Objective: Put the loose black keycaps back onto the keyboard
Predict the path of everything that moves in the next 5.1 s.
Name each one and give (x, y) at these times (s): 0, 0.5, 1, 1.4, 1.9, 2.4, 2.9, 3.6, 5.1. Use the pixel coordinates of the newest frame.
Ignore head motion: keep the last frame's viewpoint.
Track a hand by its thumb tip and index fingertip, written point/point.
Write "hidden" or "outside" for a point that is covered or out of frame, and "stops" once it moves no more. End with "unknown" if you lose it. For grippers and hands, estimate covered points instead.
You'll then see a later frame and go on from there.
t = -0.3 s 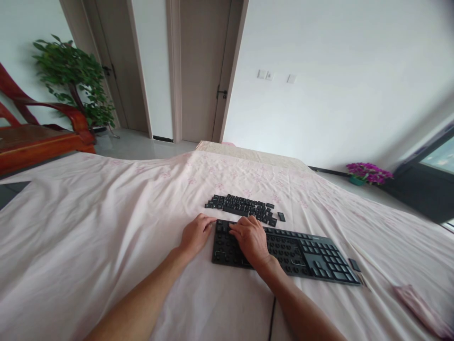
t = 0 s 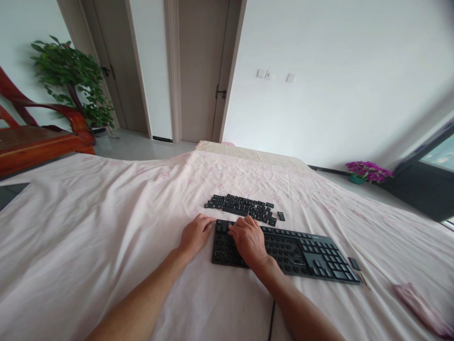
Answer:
small black keycap: hidden hidden hidden hidden (229, 194) (229, 192) (239, 217) (235, 227) (235, 229)
right hand: (230, 230)/(231, 232) (232, 230)/(232, 234) (237, 237)/(229, 232) (241, 199)/(236, 197) unknown

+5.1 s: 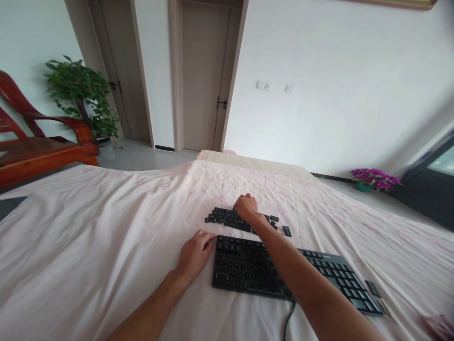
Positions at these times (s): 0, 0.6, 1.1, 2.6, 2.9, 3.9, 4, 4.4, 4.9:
small black keycap: (236, 208) (235, 208) (247, 243) (244, 248) stops
right hand: (238, 207)/(235, 208) (234, 206)/(235, 208) (249, 245)/(245, 243) (246, 253)/(244, 251) (247, 254)/(243, 251) (247, 208)/(245, 209) (244, 206)/(244, 208) (237, 206)/(237, 206) (236, 208)/(236, 207)

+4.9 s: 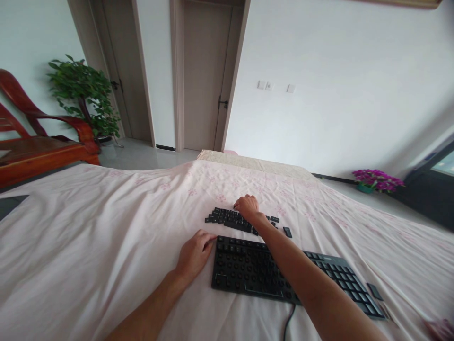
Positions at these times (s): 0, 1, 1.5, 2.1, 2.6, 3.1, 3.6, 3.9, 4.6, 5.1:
small black keycap: (236, 208) (251, 248) stops
small black keycap: hidden hidden hidden hidden hidden hidden hidden (243, 210) (243, 209) (259, 251)
right hand: (236, 208)/(236, 207) (254, 254)/(251, 251) (253, 254)/(253, 257) (252, 254)/(251, 255) (253, 255)/(249, 253) (262, 254)/(248, 248) (249, 209)/(245, 211) (244, 208)/(243, 210) (245, 210)/(243, 209) (261, 254)/(258, 252)

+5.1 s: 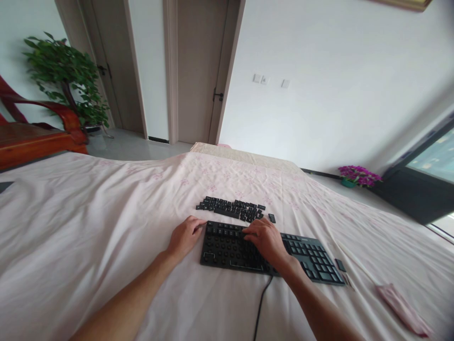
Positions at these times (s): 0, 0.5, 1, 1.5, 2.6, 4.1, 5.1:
small black keycap: hidden hidden hidden hidden (237, 200) (250, 233) (247, 235)
right hand: (246, 235)/(243, 233) (244, 235)/(242, 235) (245, 236)/(241, 236) (246, 238)/(241, 239) (240, 199)/(238, 200) (251, 233)/(249, 232) (250, 237)/(249, 241)

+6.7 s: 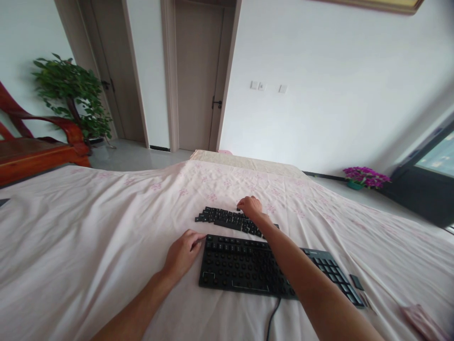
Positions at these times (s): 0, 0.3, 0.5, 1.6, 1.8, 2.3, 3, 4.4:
small black keycap: (239, 209) (239, 210) (239, 208) (257, 249) (256, 250) stops
right hand: (241, 207)/(239, 206) (239, 208)/(239, 208) (240, 207)/(238, 207) (259, 254)/(254, 251) (259, 254)/(255, 253) (265, 262)/(254, 250) unknown

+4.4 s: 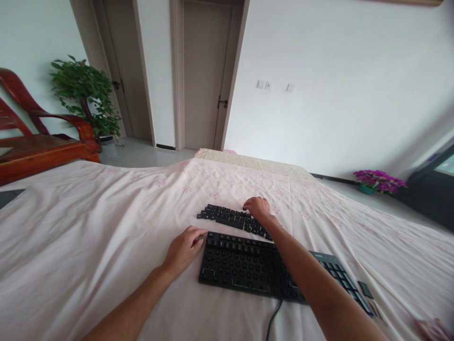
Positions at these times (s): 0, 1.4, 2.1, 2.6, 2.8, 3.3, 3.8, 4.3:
small black keycap: (245, 208) (263, 249) stops
small black keycap: hidden hidden hidden hidden hidden (250, 210) (250, 208) (273, 248)
right hand: (247, 206)/(245, 206) (267, 254)/(264, 253) (273, 264)/(262, 253) (270, 225)/(263, 223) (258, 210)/(257, 211) (250, 208)/(250, 208) (250, 208)/(250, 208) (274, 250)/(269, 246)

